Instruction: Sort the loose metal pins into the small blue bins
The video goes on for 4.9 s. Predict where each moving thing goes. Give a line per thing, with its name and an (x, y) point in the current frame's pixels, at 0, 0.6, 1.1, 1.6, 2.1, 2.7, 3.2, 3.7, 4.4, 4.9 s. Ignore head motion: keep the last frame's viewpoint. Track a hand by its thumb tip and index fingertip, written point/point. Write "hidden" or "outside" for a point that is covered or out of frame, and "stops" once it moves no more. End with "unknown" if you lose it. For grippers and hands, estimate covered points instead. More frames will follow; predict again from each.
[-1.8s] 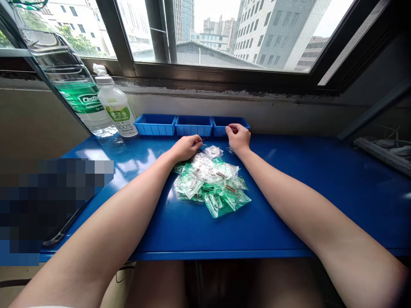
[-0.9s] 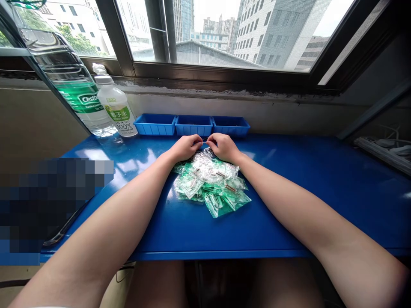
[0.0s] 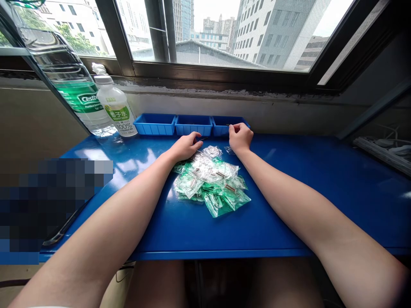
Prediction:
thin metal pin: hidden hidden hidden hidden hidden hidden hidden hidden (206, 138) (211, 129)
left hand: (202, 142)/(201, 137) (203, 144)/(202, 143) (198, 140)/(201, 140) (200, 139)/(201, 137) (201, 140)/(202, 140) (203, 141)/(198, 150) (209, 139)/(205, 141) (212, 143)/(208, 133) (205, 141)/(204, 144) (199, 136)/(199, 134)
right hand: (231, 124)/(230, 129) (227, 126)/(225, 127) (201, 151)/(199, 147) (198, 153)/(199, 156) (197, 152)/(198, 154) (199, 151)/(202, 156) (199, 150)/(199, 151) (201, 150)/(201, 154) (209, 138)/(210, 141) (215, 130)/(215, 132)

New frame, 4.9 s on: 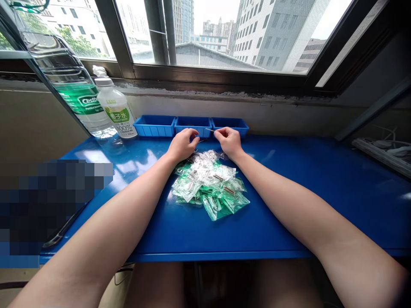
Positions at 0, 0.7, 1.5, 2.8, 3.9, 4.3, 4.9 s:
thin metal pin: (210, 130) (225, 126) hidden hidden hidden hidden hidden
thin metal pin: hidden hidden hidden hidden hidden (203, 137) (228, 127)
left hand: (199, 138)/(199, 135) (200, 146)/(197, 150) (199, 147)/(197, 149) (202, 139)/(200, 138) (207, 136)/(199, 126) (198, 129)/(198, 130) (199, 146)/(198, 148)
right hand: (214, 132)/(215, 134) (231, 127)/(230, 130) (225, 128)/(225, 129) (196, 154)/(196, 156) (195, 154)/(194, 154) (206, 136)/(206, 140) (233, 126)/(233, 130)

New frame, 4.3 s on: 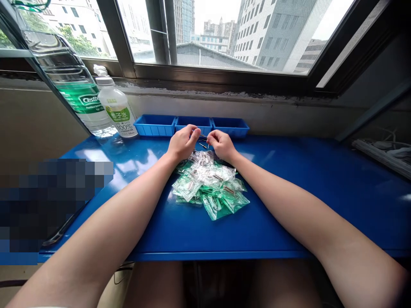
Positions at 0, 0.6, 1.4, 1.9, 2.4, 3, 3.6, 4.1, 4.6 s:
thin metal pin: (204, 137) (228, 127) hidden hidden hidden hidden hidden hidden hidden
left hand: (199, 129)/(199, 130) (199, 146)/(199, 148) (197, 148)/(198, 148) (197, 148)/(198, 149) (196, 149)/(196, 151) (198, 143)/(197, 144) (202, 145)/(201, 140) (204, 144)/(205, 142) (201, 147)/(205, 145)
right hand: (207, 136)/(207, 140) (233, 126)/(233, 130) (228, 127)/(229, 126) (224, 133)/(226, 125) (225, 133)/(227, 125) (227, 134)/(231, 121) (208, 147)/(204, 145) (203, 147)/(199, 147) (208, 143)/(207, 147)

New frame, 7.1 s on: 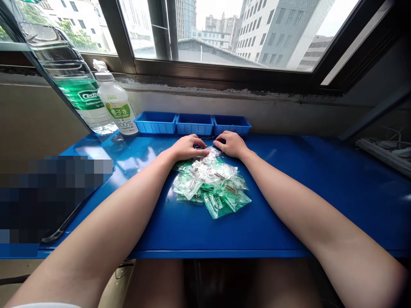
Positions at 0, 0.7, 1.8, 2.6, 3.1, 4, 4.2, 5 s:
small clear bag of metal parts: hidden hidden (202, 141) (204, 138) (191, 122) (181, 103) (183, 110) hidden
left hand: (210, 153)/(206, 149) (210, 151)/(204, 150) (209, 137)/(206, 138) (205, 138)/(203, 139) (190, 130)/(188, 132) (189, 126)/(188, 108) (193, 134)/(189, 113) (196, 139)/(192, 119)
right hand: (214, 142)/(215, 143) (214, 142)/(217, 145) (201, 144)/(203, 144) (207, 136)/(206, 138) (207, 137)/(208, 130) (205, 139)/(204, 138) stops

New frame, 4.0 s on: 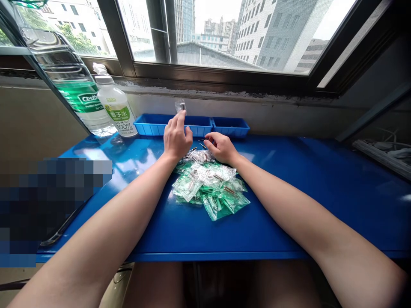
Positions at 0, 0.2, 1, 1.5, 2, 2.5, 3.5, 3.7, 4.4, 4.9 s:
small clear bag of metal parts: hidden hidden hidden hidden (207, 152) (216, 142) (184, 107) (188, 118) hidden hidden
left hand: (188, 129)/(188, 111) (193, 136)/(188, 116) (195, 141)/(192, 121) (193, 141)/(191, 125) (192, 139)/(189, 126) (194, 139)/(195, 131) (194, 135)/(189, 115) (196, 141)/(193, 123) stops
right hand: (204, 141)/(203, 140) (204, 141)/(203, 140) (203, 142)/(203, 140) (199, 158)/(198, 151) (203, 150)/(206, 148) (210, 134)/(215, 133) (211, 131)/(211, 136) (208, 134)/(209, 140) (204, 144)/(205, 144) (202, 152)/(201, 149)

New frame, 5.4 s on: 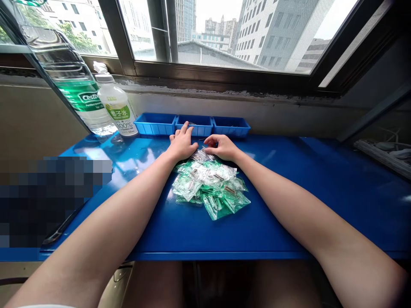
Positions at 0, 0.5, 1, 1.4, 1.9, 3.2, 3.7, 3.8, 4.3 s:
small clear bag of metal parts: hidden (208, 149) (218, 135) (215, 135) (211, 139) (191, 103) hidden hidden hidden
right hand: (204, 151)/(204, 145) (206, 145)/(208, 144) (217, 125)/(223, 127) (210, 134)/(216, 132) (208, 138)/(213, 138) (209, 130)/(212, 131) (204, 147)/(205, 142) (203, 154)/(201, 149) (208, 148)/(208, 149)

